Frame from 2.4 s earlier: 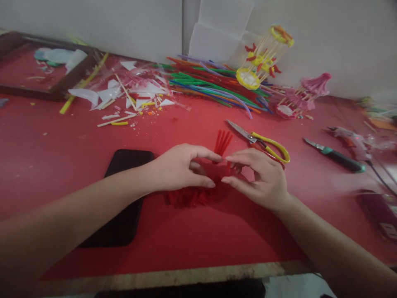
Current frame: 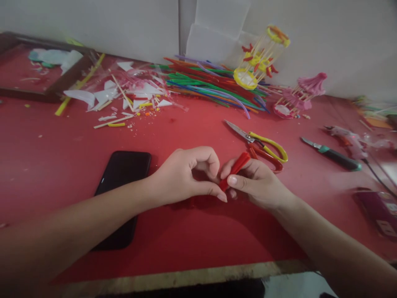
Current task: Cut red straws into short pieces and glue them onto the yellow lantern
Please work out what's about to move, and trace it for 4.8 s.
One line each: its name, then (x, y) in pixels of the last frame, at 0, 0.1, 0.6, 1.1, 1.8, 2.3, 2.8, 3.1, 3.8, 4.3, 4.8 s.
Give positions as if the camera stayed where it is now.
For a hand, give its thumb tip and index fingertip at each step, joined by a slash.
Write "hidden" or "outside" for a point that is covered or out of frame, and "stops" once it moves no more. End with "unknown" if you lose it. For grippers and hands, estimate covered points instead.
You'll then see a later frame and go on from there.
bundle of red straws: (235, 171) (235, 171) (239, 167) (237, 167) (214, 150) stops
left hand: (229, 196)/(212, 178) (229, 194)/(212, 177) (229, 188)/(214, 171) (222, 176)/(221, 161) (226, 165)/(226, 170) (227, 168)/(215, 156) (224, 163)/(227, 158) (226, 160)/(223, 154) (226, 159)/(223, 155) (222, 158)/(204, 140) (225, 164)/(205, 143)
right hand: (226, 180)/(222, 178) (225, 179)/(223, 178) (227, 176)/(225, 176) (220, 177)/(221, 173) (222, 170)/(216, 166) (223, 170)/(224, 177) (223, 169)/(222, 175) (221, 171)/(220, 175) (225, 176)/(229, 170) (233, 165)/(233, 169) (223, 165)/(224, 171)

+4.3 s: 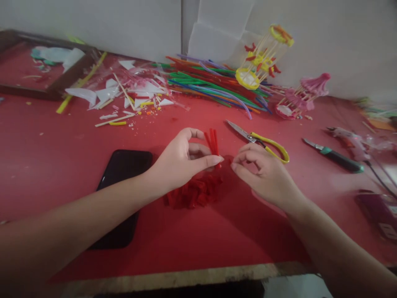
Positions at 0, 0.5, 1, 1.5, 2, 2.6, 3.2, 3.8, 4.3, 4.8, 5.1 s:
bundle of red straws: (215, 150) (217, 151) (214, 148) (218, 154) (218, 153) (218, 149) (224, 149) (219, 150) (211, 134) (205, 130) (210, 135)
scissors with yellow and red handles: (256, 142) (256, 142) (256, 142) (256, 142) (256, 142) (256, 142) (256, 142) (256, 142) (255, 142) (269, 158) (263, 165)
left hand: (224, 158)/(206, 140) (226, 164)/(207, 143) (224, 158)/(204, 144) (229, 167)/(208, 147) (228, 168)/(213, 146) (230, 161)/(213, 149) (228, 165)/(231, 163) (228, 163)/(225, 154) (214, 147)/(216, 140) (209, 144)/(211, 132) (210, 150)/(215, 138)
right hand: (234, 165)/(235, 169) (225, 165)/(225, 171) (219, 177)/(223, 162) (221, 175)/(220, 163) (219, 177)/(222, 164) (220, 176)/(227, 171) (221, 174)/(242, 171) (225, 171)/(236, 168) (263, 156)/(271, 153) (275, 168)/(281, 166) (261, 182)/(276, 174)

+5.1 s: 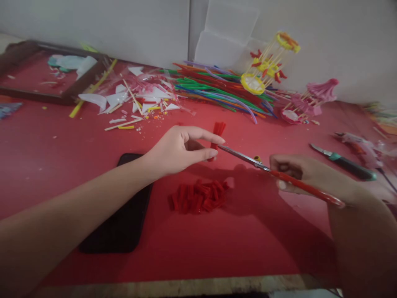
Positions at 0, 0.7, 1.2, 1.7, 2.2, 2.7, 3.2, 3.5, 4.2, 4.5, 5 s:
bundle of red straws: (216, 140) (219, 148) (220, 150) (221, 149) (221, 149) (219, 149) (215, 127) (221, 134) (228, 144) (230, 145) (232, 150)
scissors with yellow and red handles: (271, 171) (265, 174) (262, 176) (262, 177) (262, 177) (260, 177) (276, 156) (263, 156) stops
left hand: (217, 155)/(222, 143) (219, 162)/(225, 150) (220, 165)/(227, 153) (220, 166)/(227, 153) (221, 166)/(227, 154) (217, 166)/(224, 153) (216, 155)/(219, 132) (221, 164)/(226, 142) (227, 177)/(232, 155) (230, 181)/(234, 158) (231, 185)/(236, 162)
right hand: (269, 188)/(284, 180) (262, 192)/(280, 182) (257, 192)/(274, 186) (260, 193)/(275, 186) (259, 195)/(275, 187) (258, 194)/(269, 189) (268, 169)/(283, 166) (272, 167)/(278, 168) (219, 186)/(221, 172) (227, 185)/(228, 178) (231, 181)/(238, 173)

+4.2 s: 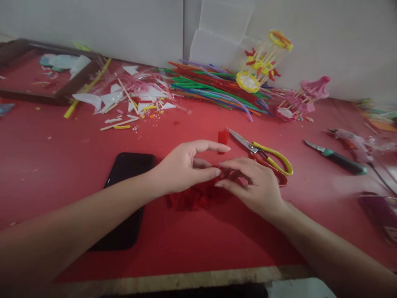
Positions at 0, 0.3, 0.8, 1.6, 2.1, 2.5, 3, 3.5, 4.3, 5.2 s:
bundle of red straws: (223, 142) (225, 143) (227, 148) (219, 154) (216, 151) (221, 158) (227, 177) (227, 184) (224, 183) (228, 171)
left hand: (222, 174)/(228, 152) (225, 177)/(229, 155) (226, 181)/(231, 159) (217, 186)/(222, 163) (218, 161)/(219, 157) (223, 176)/(224, 165) (223, 198)/(231, 190) (225, 198)/(222, 184) (229, 207)/(218, 187) (240, 180)/(221, 168)
right hand: (215, 183)/(217, 169) (222, 182)/(224, 174) (226, 178)/(233, 170) (226, 188)/(224, 175) (230, 171)/(236, 161) (229, 169)/(229, 155) (232, 186)/(226, 181) (231, 189)/(231, 181) (226, 199)/(225, 193) (225, 195)/(227, 160)

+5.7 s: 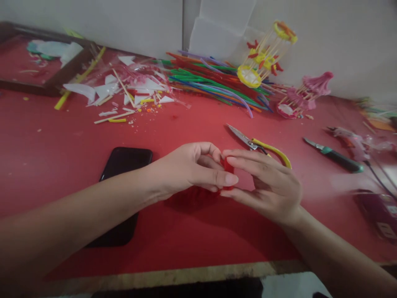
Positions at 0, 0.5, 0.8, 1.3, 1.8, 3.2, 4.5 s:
bundle of red straws: (228, 172) (227, 163) (222, 160) (214, 146) (216, 150) (225, 167) (209, 149)
short red straw piece: hidden hidden hidden (226, 162) (228, 153) hidden hidden
left hand: (239, 187)/(222, 165) (241, 174)/(224, 160) (236, 165)/(225, 154) (224, 149)/(214, 144) (226, 154)/(210, 143) (235, 183)/(220, 162) (218, 157)/(217, 146)
right hand: (221, 192)/(223, 163) (226, 183)/(239, 164) (229, 180)/(226, 183) (236, 157)/(236, 158) (231, 157)/(230, 161) (222, 184)/(222, 167) unknown

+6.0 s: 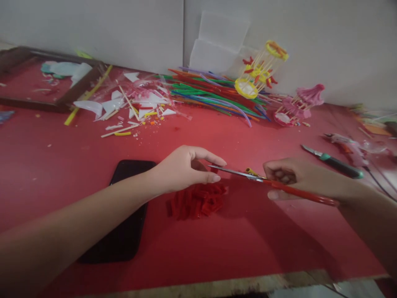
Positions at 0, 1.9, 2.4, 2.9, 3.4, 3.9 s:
bundle of red straws: (214, 170) (209, 159) (183, 133) hidden hidden hidden
scissors with yellow and red handles: (267, 181) (273, 173) (264, 162) (263, 162) (260, 162) (264, 157)
left hand: (222, 181)/(223, 167) (216, 175)/(216, 155) (188, 146)/(189, 125) unknown
right hand: (263, 197)/(281, 185) (270, 185)/(287, 179) (270, 174)/(273, 172) (273, 159)/(271, 161) (248, 166)/(243, 164) (260, 155)/(256, 150)

